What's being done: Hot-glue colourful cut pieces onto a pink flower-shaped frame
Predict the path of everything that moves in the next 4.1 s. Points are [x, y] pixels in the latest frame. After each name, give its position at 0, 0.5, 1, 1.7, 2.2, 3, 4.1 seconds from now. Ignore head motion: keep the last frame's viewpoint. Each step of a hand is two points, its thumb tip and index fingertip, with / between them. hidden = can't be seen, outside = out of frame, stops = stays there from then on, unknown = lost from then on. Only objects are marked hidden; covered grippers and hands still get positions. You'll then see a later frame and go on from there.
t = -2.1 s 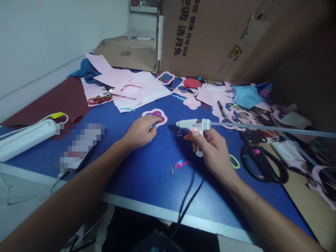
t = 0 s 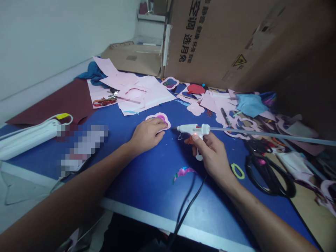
white hot glue gun: [195, 130] [197, 131] [194, 129] [199, 128] [195, 127] [189, 127] [188, 127]
right hand: [192, 134]/[189, 141] [194, 133]/[190, 141] [191, 132]/[188, 139] [195, 132]/[192, 139] [192, 131]/[189, 137] [185, 129]/[184, 135] [185, 130]/[185, 138]

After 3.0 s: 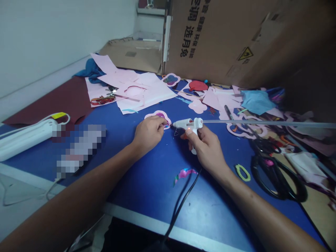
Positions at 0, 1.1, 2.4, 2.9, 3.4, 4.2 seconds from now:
white hot glue gun: [190, 125] [189, 126] [184, 128] [183, 128] [185, 128] [205, 126]
left hand: [160, 127]/[168, 124] [160, 126]/[169, 125] [161, 126]/[169, 125] [160, 126]/[169, 125] [159, 125]/[168, 125] [160, 117]/[168, 116]
right hand: [186, 128]/[185, 135] [186, 129]/[186, 138] [182, 133]/[181, 139] [180, 133]/[179, 138] [183, 133]/[182, 141] [202, 127]/[197, 138]

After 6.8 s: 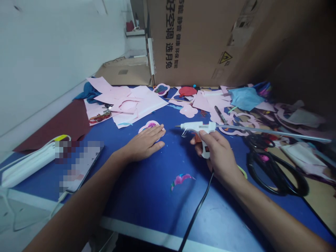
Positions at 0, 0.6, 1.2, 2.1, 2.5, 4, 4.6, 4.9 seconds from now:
pink flower frame with colourful pieces: [152, 127] [158, 131] [153, 131] [141, 130] [146, 136] [148, 138] [150, 138] [151, 138]
left hand: [163, 143]/[165, 131] [159, 130]/[160, 122] [155, 130]/[154, 121] [159, 132]/[158, 121] [155, 116]/[153, 109] [149, 149]/[152, 136] [149, 151]/[150, 148] [151, 149]/[149, 148]
right hand: [198, 129]/[196, 139] [197, 129]/[195, 139] [198, 129]/[196, 139] [199, 128]/[196, 139] [201, 128]/[199, 139] [198, 133]/[193, 144] stops

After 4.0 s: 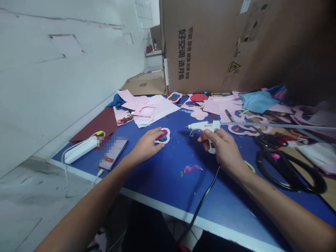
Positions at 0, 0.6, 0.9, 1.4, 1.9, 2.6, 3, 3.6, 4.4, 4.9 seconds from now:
white hot glue gun: [207, 127] [206, 128] [204, 128] [204, 128] [199, 131] [196, 132] [182, 134] [174, 137] stops
left hand: [163, 143]/[166, 133] [163, 145]/[164, 143] [165, 144]/[163, 143] [164, 139]/[165, 142] [162, 140]/[164, 143] [163, 138]/[162, 142] stops
right hand: [204, 129]/[201, 138] [203, 129]/[201, 139] [202, 129]/[201, 139] [202, 130]/[200, 140] [197, 133]/[195, 143] [194, 135]/[193, 144] [180, 137]/[182, 145] [171, 140]/[174, 147] stops

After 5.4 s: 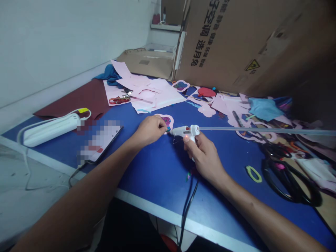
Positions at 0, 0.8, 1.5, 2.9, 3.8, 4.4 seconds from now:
white hot glue gun: [187, 132] [191, 129] [207, 127] [213, 125] [211, 128] [208, 128]
pink flower frame with colourful pieces: [165, 122] [165, 122] [167, 126] [169, 126] [158, 123] [160, 126]
left hand: [165, 129]/[165, 133] [164, 128]/[165, 134] [169, 124]/[174, 120] [174, 125]/[176, 116] [149, 117]/[145, 121] [153, 119]/[151, 121]
right hand: [185, 136]/[185, 143] [188, 133]/[188, 142] [207, 128]/[201, 140] [213, 126]/[206, 138] [207, 130]/[207, 129] [205, 130]/[205, 130]

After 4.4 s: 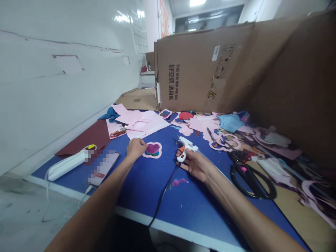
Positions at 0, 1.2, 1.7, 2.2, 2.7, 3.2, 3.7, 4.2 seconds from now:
white hot glue gun: [186, 146] [183, 146] [169, 145] [151, 145] stops
pink flower frame with colourful pieces: [152, 150] [158, 157] [147, 145] [132, 129] [170, 133] [192, 125] [190, 131] [189, 134]
left hand: [146, 145]/[144, 147] [158, 150]/[157, 149] unknown
right hand: [183, 149]/[183, 149] [179, 152]/[180, 149] [164, 151]/[165, 147] [135, 152]/[139, 150] [181, 133]/[182, 134] [190, 133]/[191, 136] [189, 134]/[190, 138] [188, 139]/[191, 141]

